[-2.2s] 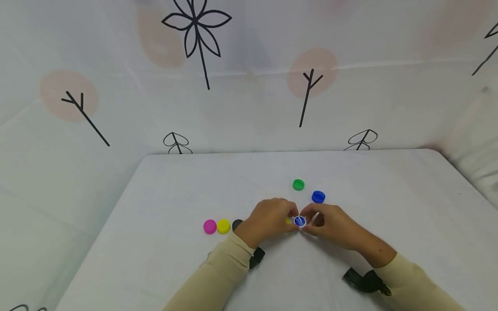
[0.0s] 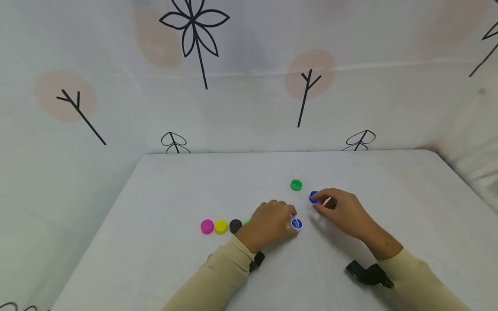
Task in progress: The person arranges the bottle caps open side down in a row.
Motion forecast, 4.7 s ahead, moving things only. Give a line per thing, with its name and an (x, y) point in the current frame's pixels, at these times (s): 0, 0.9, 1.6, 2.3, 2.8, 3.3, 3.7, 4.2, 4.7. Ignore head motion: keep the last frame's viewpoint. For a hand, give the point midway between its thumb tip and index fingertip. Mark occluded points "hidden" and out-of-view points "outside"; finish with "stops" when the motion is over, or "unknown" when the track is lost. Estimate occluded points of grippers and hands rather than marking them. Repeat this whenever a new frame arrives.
left hand: (303, 223) (324, 209) (323, 213) (317, 215) (322, 201) (323, 200) (324, 198) (324, 189) (325, 197)
right hand: (321, 204) (327, 201) (325, 202) (324, 207) (324, 200) (324, 195) (325, 192) (327, 189) (328, 189)

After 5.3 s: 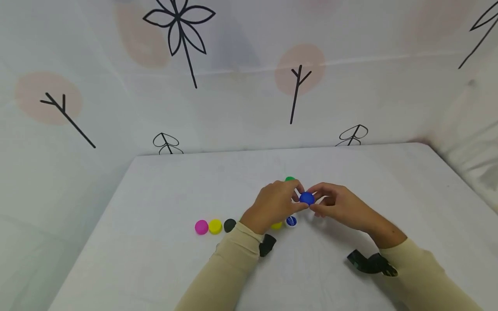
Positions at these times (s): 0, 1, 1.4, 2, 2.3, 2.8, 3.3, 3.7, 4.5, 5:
solid blue bottle cap: (307, 199) (306, 213) (306, 216) (306, 218) stops
left hand: (313, 201) (310, 217) (309, 219) (308, 220) (308, 221) (309, 221) (310, 213) (305, 191) (287, 181) (292, 184)
right hand: (315, 203) (315, 217) (315, 219) (315, 221) (315, 222) (316, 223) (315, 215) (312, 193) (302, 185) (301, 186)

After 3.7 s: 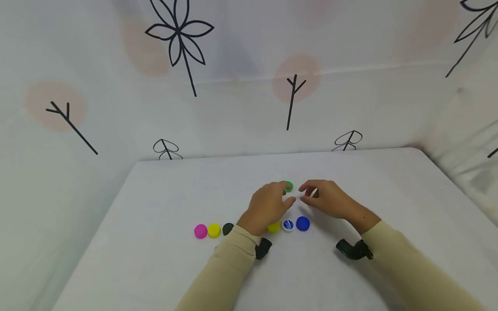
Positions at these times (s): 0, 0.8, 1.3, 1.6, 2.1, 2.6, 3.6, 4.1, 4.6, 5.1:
green bottle cap: (288, 186) (288, 186) (288, 187) (288, 188) (288, 187) (287, 182) (289, 175) (290, 180) (300, 190) (313, 206)
left hand: (301, 195) (284, 185) (289, 187) (290, 188) (291, 187) (293, 185) (295, 178) (296, 179) (308, 193) (320, 208)
right hand: (308, 196) (299, 189) (298, 189) (297, 191) (296, 190) (297, 187) (300, 176) (301, 176) (311, 190) (322, 208)

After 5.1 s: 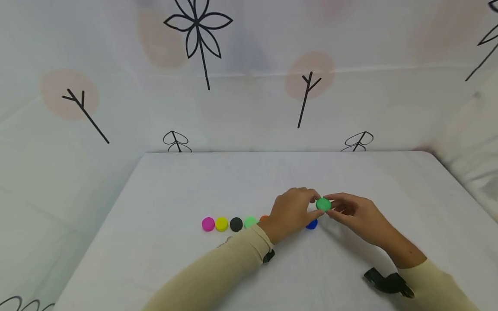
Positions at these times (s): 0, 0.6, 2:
green bottle cap: (324, 205) (326, 215) (325, 221)
left hand: (330, 208) (331, 218) (328, 224)
right hand: (332, 207) (334, 217) (335, 223)

